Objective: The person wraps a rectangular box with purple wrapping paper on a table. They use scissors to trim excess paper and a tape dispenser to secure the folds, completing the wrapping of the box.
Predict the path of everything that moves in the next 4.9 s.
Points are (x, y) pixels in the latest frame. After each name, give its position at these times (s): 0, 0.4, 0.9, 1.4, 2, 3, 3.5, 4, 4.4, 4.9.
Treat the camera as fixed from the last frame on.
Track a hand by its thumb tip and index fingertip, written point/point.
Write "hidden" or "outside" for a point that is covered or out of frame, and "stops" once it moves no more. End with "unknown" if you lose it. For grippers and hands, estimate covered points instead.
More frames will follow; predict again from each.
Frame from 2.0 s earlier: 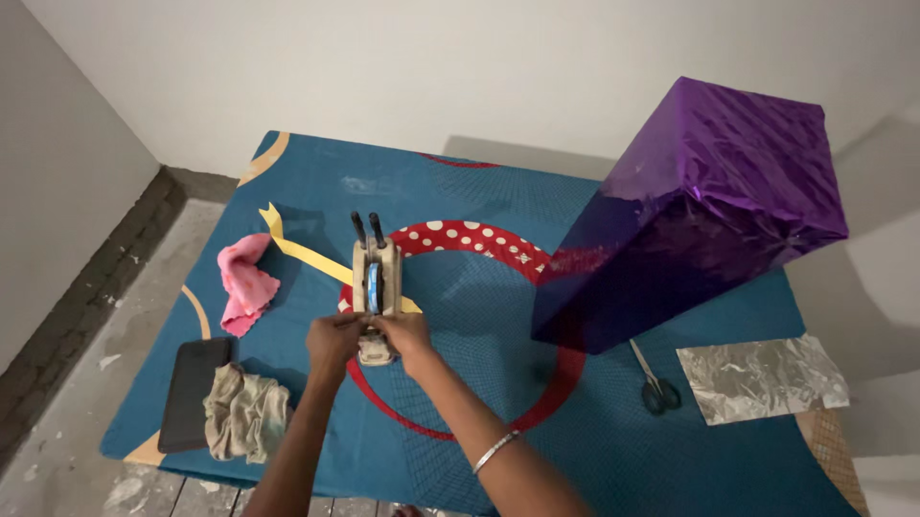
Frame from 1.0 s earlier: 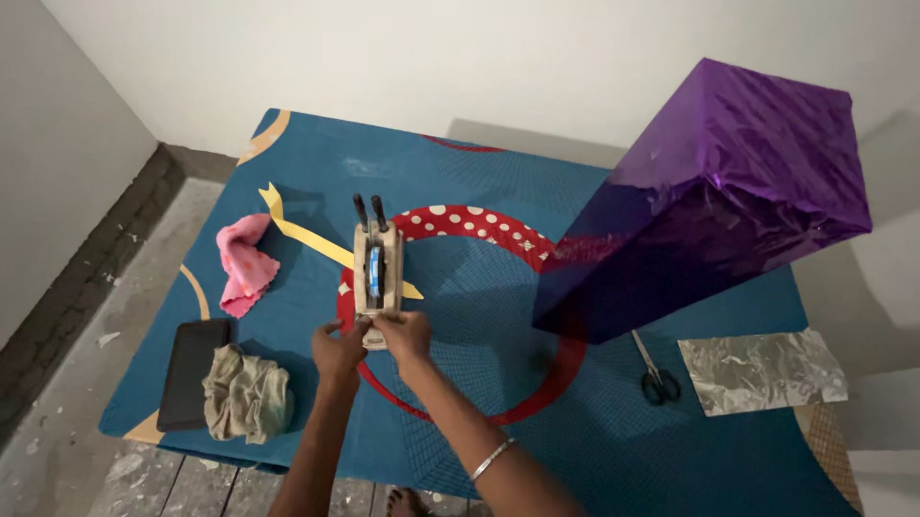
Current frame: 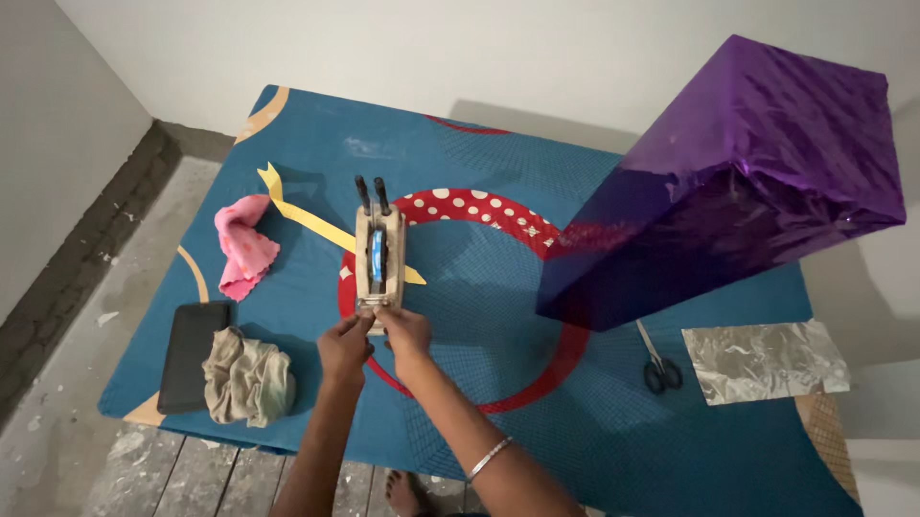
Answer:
piece of clear tape: hidden hidden (367, 317) (382, 348) (603, 298) (747, 226) (760, 199) stops
left hand: (367, 313)/(371, 313) (370, 314)/(372, 312) (359, 314)/(353, 312) (382, 348)/(390, 345) (597, 299)/(600, 281) (753, 192)/(732, 117) (750, 191)/(735, 121) (748, 195)/(730, 129) stops
right hand: (378, 309)/(376, 313) (381, 308)/(377, 308) (374, 311)/(368, 316) (392, 349)/(390, 350) (615, 304)/(613, 295) (750, 232)/(813, 214) (757, 212)/(820, 202) (755, 212)/(812, 211) (761, 206)/(816, 206) (760, 208)/(832, 215)

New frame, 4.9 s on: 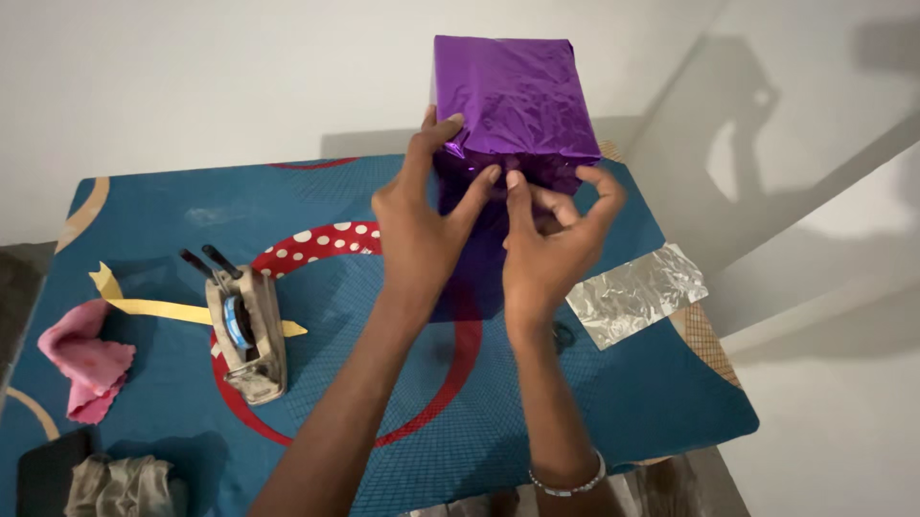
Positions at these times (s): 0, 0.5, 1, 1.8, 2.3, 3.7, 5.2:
left hand: (494, 171)/(453, 120) (492, 171)/(447, 121) (492, 183)/(447, 123) (426, 250)/(400, 222) (320, 361)/(312, 353) (223, 379)/(217, 370) (223, 382)/(226, 372)
right hand: (515, 179)/(572, 169) (514, 181)/(569, 169) (511, 192)/(572, 174) (490, 239)/(545, 221) (375, 343)/(390, 330) (260, 362)/(264, 356) (247, 362)/(250, 356)

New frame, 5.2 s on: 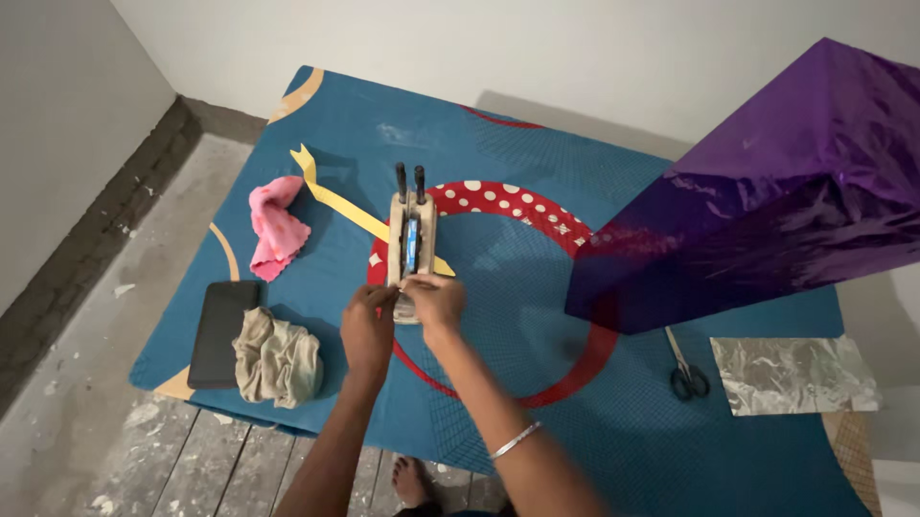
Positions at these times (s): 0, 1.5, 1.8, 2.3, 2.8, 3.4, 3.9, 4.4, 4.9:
piece of clear tape: hidden hidden hidden hidden hidden hidden (398, 311) (415, 334) (474, 331)
left hand: (391, 295)/(394, 287) (393, 295)/(393, 288) (394, 295)/(393, 286) (392, 296)/(391, 287) (388, 297)/(390, 285) (391, 298)/(390, 286) (387, 297)/(388, 286) (407, 295)/(393, 272) (651, 256)/(641, 232)
right hand: (404, 284)/(405, 279) (401, 300)/(418, 295) (399, 301)/(419, 295) (399, 299)/(422, 293) (401, 297)/(419, 294) (401, 294)/(401, 293) (396, 296)/(392, 297) (419, 338)/(413, 334) (554, 329)/(534, 320)

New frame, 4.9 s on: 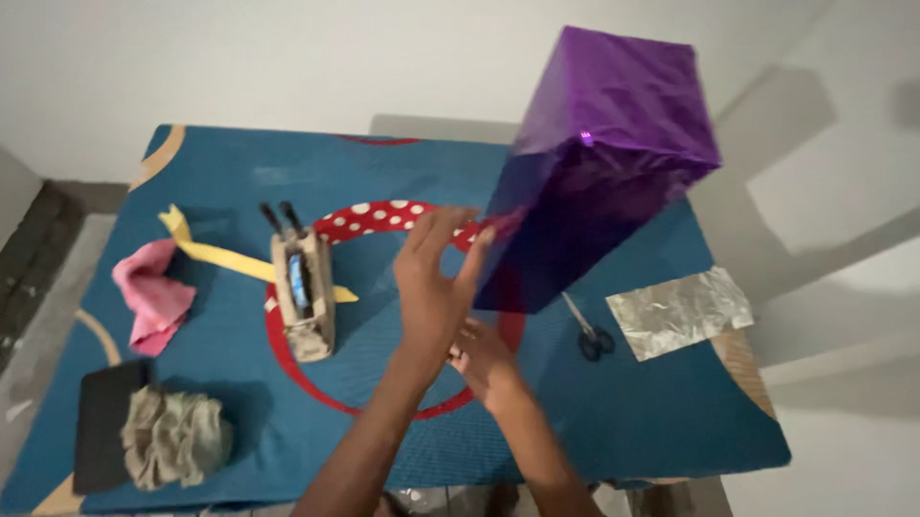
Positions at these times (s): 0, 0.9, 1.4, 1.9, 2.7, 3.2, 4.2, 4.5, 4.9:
piece of clear tape: (384, 345) (517, 295) (597, 216) (606, 186) (591, 170) (597, 154) (604, 147) (603, 149) hidden
left hand: (488, 234)/(473, 214) (577, 159)/(598, 140) (576, 149)/(600, 139) (610, 141)/(602, 111) (600, 145)/(599, 104) (594, 144)/(596, 104) (598, 147)/(602, 111) stops
right hand: (447, 322)/(431, 319) (520, 302)/(508, 291) (599, 225)/(589, 211) (604, 199)/(605, 181) (594, 173)/(690, 142) (603, 160)/(679, 145) (608, 159)/(680, 159) (605, 162)/(679, 168) (599, 161)/(650, 178)

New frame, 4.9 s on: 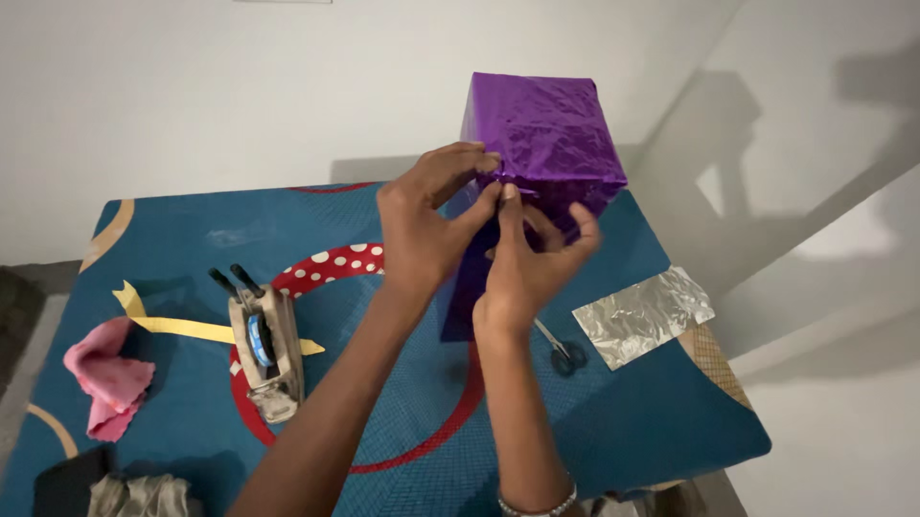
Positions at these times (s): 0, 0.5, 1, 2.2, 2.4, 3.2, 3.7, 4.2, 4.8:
purple wrapped box: (530, 195) (530, 199) (520, 207) (534, 209) (533, 211) (524, 209) (529, 202) (509, 205) (490, 204)
left hand: (497, 185)/(491, 154) (504, 190)/(485, 157) (505, 195)/(481, 167) (516, 184)/(489, 120) (525, 186)/(501, 135) (542, 134)/(526, 94) (520, 127)/(506, 78) (507, 255)/(440, 159) (508, 286)/(452, 229)
right hand: (509, 196)/(566, 203) (504, 205)/(556, 222) (562, 207)/(600, 185) (511, 190)/(501, 122) (510, 167)/(494, 112) (524, 132)/(520, 97) (571, 107)/(569, 50) (546, 269)/(542, 177) (523, 250)/(569, 151)

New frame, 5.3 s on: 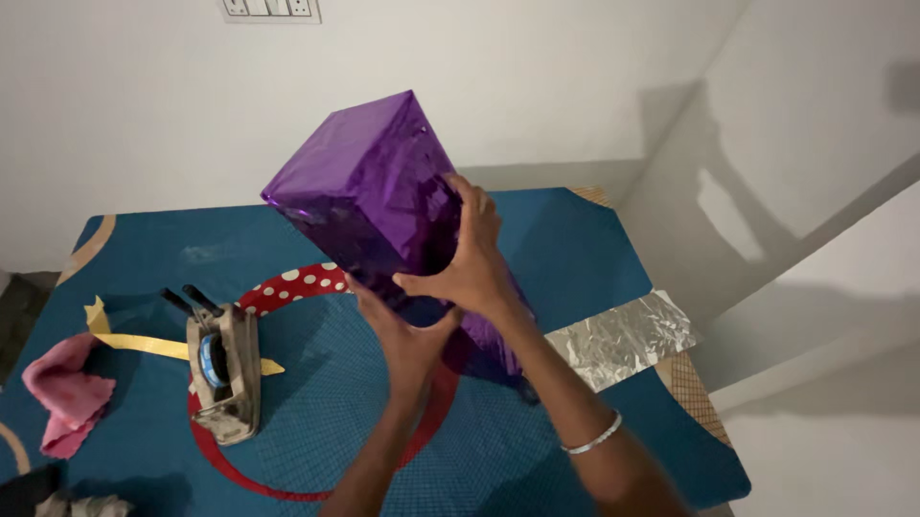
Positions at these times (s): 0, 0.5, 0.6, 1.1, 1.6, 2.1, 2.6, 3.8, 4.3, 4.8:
purple wrapped box: (402, 237) (409, 262) (411, 271) (409, 285) (413, 304) (436, 291) (459, 257) (382, 260) (396, 267) (401, 269)
left hand: (465, 305)/(344, 274) (424, 307)/(335, 275) (415, 303)/(337, 277) (368, 296)/(353, 290) (330, 302)/(361, 321) (336, 297)/(387, 332) (358, 313)/(428, 329) (416, 308)/(253, 235) (412, 321)/(310, 253) (392, 317)/(319, 264)
right hand: (399, 282)/(454, 178) (400, 330)/(422, 212) (418, 344)/(427, 231) (492, 408)/(475, 295) (506, 428)/(478, 302) (460, 385)/(459, 251) (428, 321)/(416, 181) (355, 300)/(345, 219) (420, 293)/(493, 168) (450, 288)/(476, 196)

